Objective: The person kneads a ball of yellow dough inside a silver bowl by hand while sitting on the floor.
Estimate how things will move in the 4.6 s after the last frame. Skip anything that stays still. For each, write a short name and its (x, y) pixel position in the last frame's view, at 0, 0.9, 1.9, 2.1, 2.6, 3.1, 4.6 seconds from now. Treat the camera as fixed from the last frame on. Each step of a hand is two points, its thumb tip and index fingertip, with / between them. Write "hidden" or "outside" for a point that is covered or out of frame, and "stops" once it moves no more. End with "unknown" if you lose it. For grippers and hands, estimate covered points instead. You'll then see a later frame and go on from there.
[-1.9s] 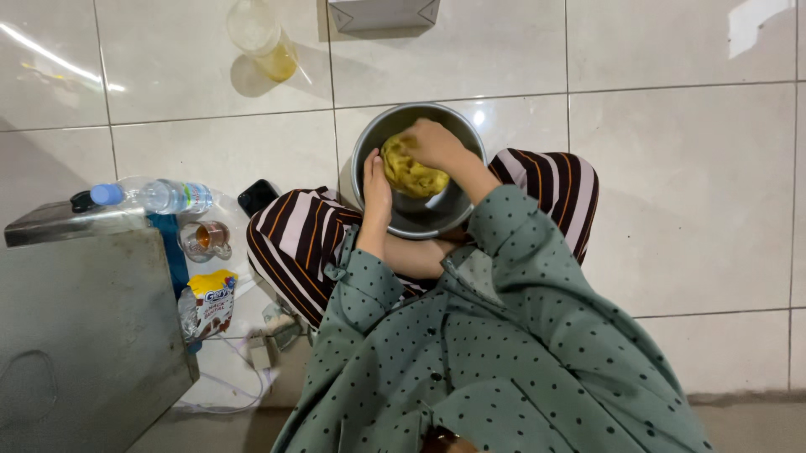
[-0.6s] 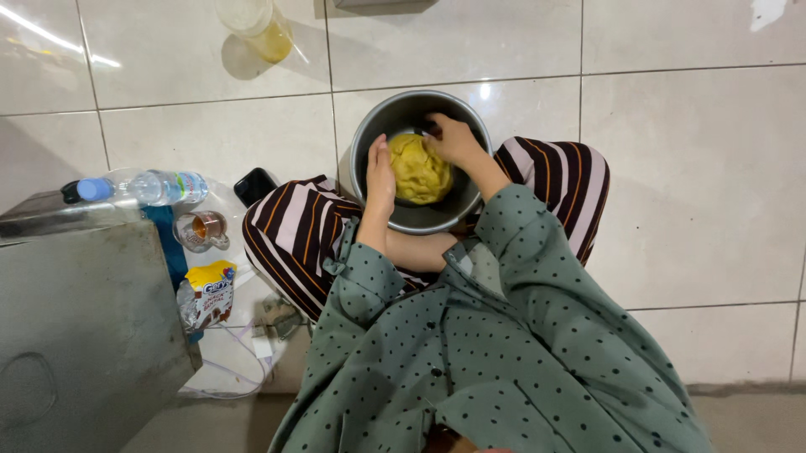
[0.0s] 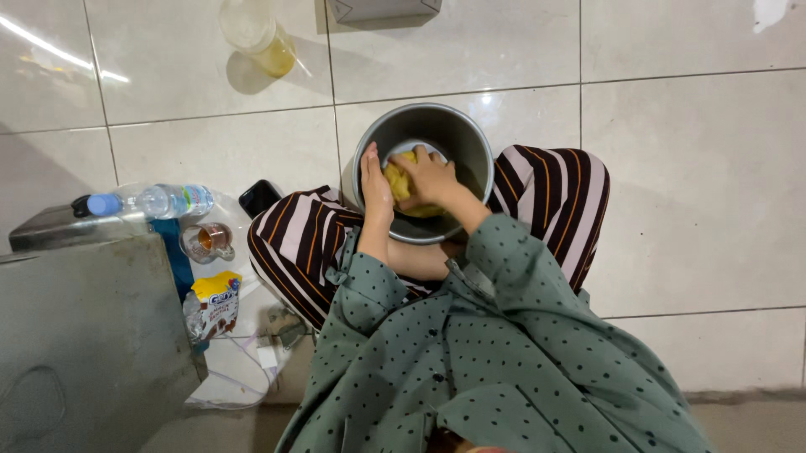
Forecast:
ball of yellow dough: (411, 181) (415, 173) (415, 167) (416, 173) (422, 164) (420, 176) (426, 179)
left hand: (370, 151)/(373, 141) (396, 155)/(393, 140) (390, 153)/(383, 143) (378, 153)/(369, 144) (376, 153)/(372, 145) (394, 149)/(399, 143) (374, 156)/(378, 147)
right hand: (400, 209)/(393, 160) (430, 167)/(430, 143) (435, 157)/(429, 144) (413, 172)/(411, 128) (421, 188)/(432, 143) (415, 198)/(406, 166) (426, 198)/(430, 154)

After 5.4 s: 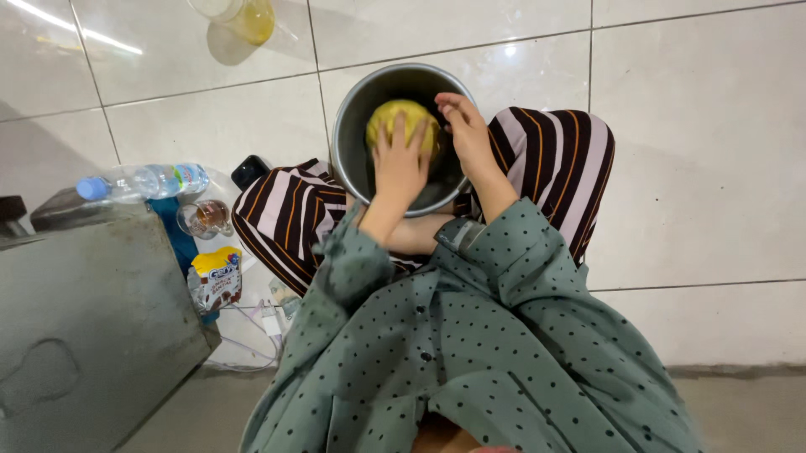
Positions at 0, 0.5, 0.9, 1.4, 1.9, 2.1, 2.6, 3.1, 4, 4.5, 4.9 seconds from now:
ball of yellow dough: (402, 132) (404, 134) (407, 142) (400, 146) (409, 153) (408, 139) (401, 149) (398, 140) (405, 132) (414, 134) (411, 136)
left hand: (427, 155)/(426, 120) (426, 138)/(420, 113) (438, 164)/(430, 139) (358, 138)/(358, 118) (350, 124)/(354, 110) (349, 123)/(358, 110) (356, 121)/(365, 113) (344, 122)/(358, 111) (345, 121)/(358, 108) (416, 117)/(406, 106) (426, 130)/(402, 107)
right hand: (447, 108)/(437, 97) (451, 109)/(439, 99) (445, 108)/(435, 97) (376, 126)/(385, 108) (403, 171)/(408, 128) (415, 163)/(422, 119) (378, 121)/(384, 115) (384, 99)/(393, 96) (402, 159)/(411, 119) (437, 112)/(429, 98) (430, 115)/(425, 99)

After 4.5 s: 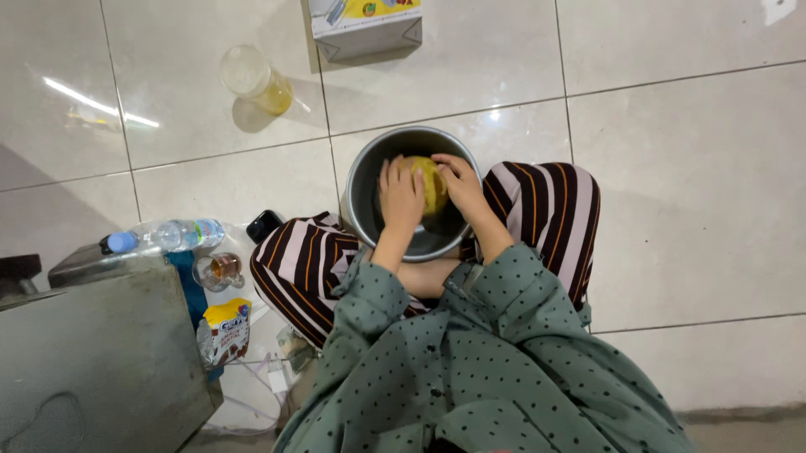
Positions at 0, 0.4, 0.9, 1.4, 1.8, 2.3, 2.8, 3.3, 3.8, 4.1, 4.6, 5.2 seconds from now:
ball of yellow dough: (419, 186) (416, 188) (417, 200) (420, 196) (419, 190) (418, 201) (412, 194) (413, 200) (410, 197) (410, 205) (410, 193) (412, 198)
left hand: (421, 172)/(411, 162) (430, 183)/(407, 163) (433, 204)/(425, 178) (433, 198)/(421, 173) (425, 179)/(414, 162) (379, 179)/(368, 167) (380, 173)/(378, 163) (362, 171)/(365, 164) (363, 169)/(368, 162) (363, 171)/(368, 163) (392, 171)/(389, 151) (431, 197)/(413, 176)
right hand: (440, 166)/(432, 155) (434, 169)/(428, 156) (436, 162)/(430, 153) (440, 160)/(431, 157) (437, 170)/(428, 160) (389, 228)/(389, 191) (404, 213)/(405, 182) (383, 193)/(387, 186) (384, 204)/(387, 182) (402, 223)/(398, 184) (411, 207)/(410, 171) (427, 178)/(422, 162)

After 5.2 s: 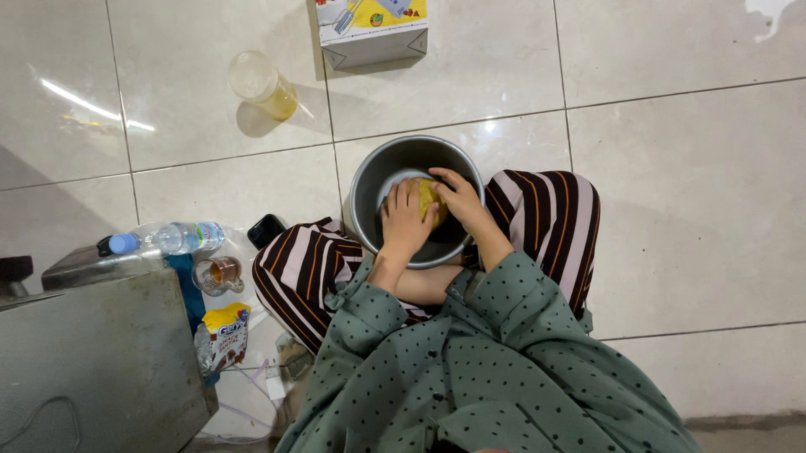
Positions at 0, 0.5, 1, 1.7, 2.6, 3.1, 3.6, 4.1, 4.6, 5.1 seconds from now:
left hand: (435, 204)/(418, 183) (436, 207)/(419, 186) (419, 196)/(411, 186) (405, 193)/(401, 178) (381, 182)/(383, 172) (388, 183)/(386, 171) (383, 178)/(383, 166) (440, 215)/(428, 194) (439, 216)/(430, 195) (440, 222)/(428, 193)
right hand: (433, 185)/(428, 169) (440, 177)/(432, 166) (428, 176)/(420, 164) (408, 214)/(411, 180) (401, 208)/(404, 192) (405, 234)/(403, 196) (414, 218)/(417, 181) (440, 174)/(435, 162) stops

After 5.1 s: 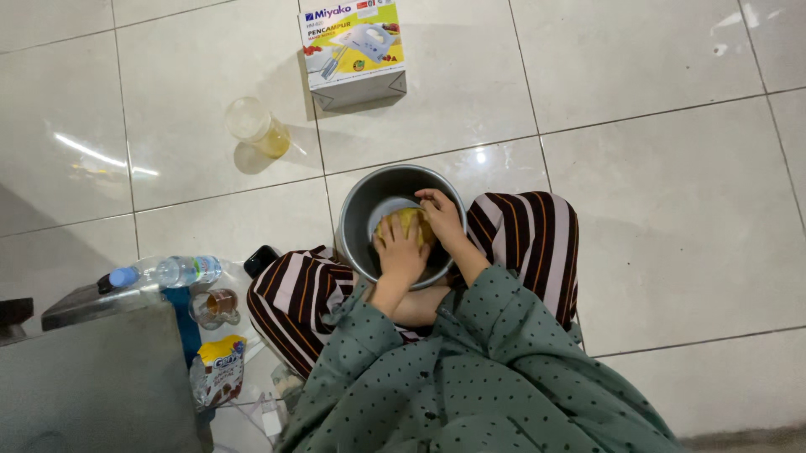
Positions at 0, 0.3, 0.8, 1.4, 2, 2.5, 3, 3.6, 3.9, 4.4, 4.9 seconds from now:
left hand: (428, 245)/(415, 219) (416, 215)/(398, 198) (377, 211)/(376, 202) (376, 214)/(375, 207) (372, 208)/(378, 200) (370, 207)/(368, 200) (369, 208)/(368, 199) (362, 210)/(366, 201) (380, 204)/(381, 190) (413, 213)/(402, 202) (379, 218)/(374, 205)
right hand: (423, 202)/(416, 192) (424, 205)/(416, 194) (389, 235)/(386, 207) (402, 240)/(404, 212) (381, 193)/(381, 188) (381, 190)/(387, 185) (384, 204)/(389, 197) (407, 248)/(402, 214) (401, 242)/(399, 210) (422, 209)/(412, 196) (418, 209)/(413, 192)

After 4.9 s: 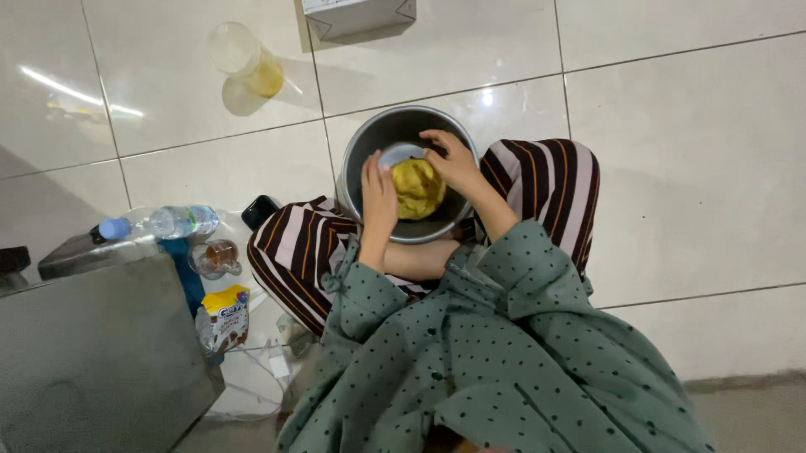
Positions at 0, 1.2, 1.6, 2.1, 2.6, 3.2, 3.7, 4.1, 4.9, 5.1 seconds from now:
ball of yellow dough: (414, 189) (415, 168) (415, 181) (417, 179) (412, 172) (417, 174) (414, 178) (411, 191) (398, 173) (403, 181)
left hand: (383, 163)/(377, 149) (389, 165)/(390, 150) (369, 156)/(364, 143) (360, 155)/(356, 142) (437, 143)/(424, 141) (428, 146)/(407, 137) (368, 160)/(362, 147) (357, 155)/(357, 146) (353, 152)/(359, 145) (348, 153)/(354, 145)
right hand: (425, 153)/(420, 134) (424, 175)/(432, 145) (392, 215)/(386, 188) (386, 199)/(384, 174) (449, 135)/(437, 128) (444, 138)/(432, 132) (408, 126)/(403, 120) (395, 210)/(388, 178) (373, 154)/(381, 146) (380, 198)/(384, 180)

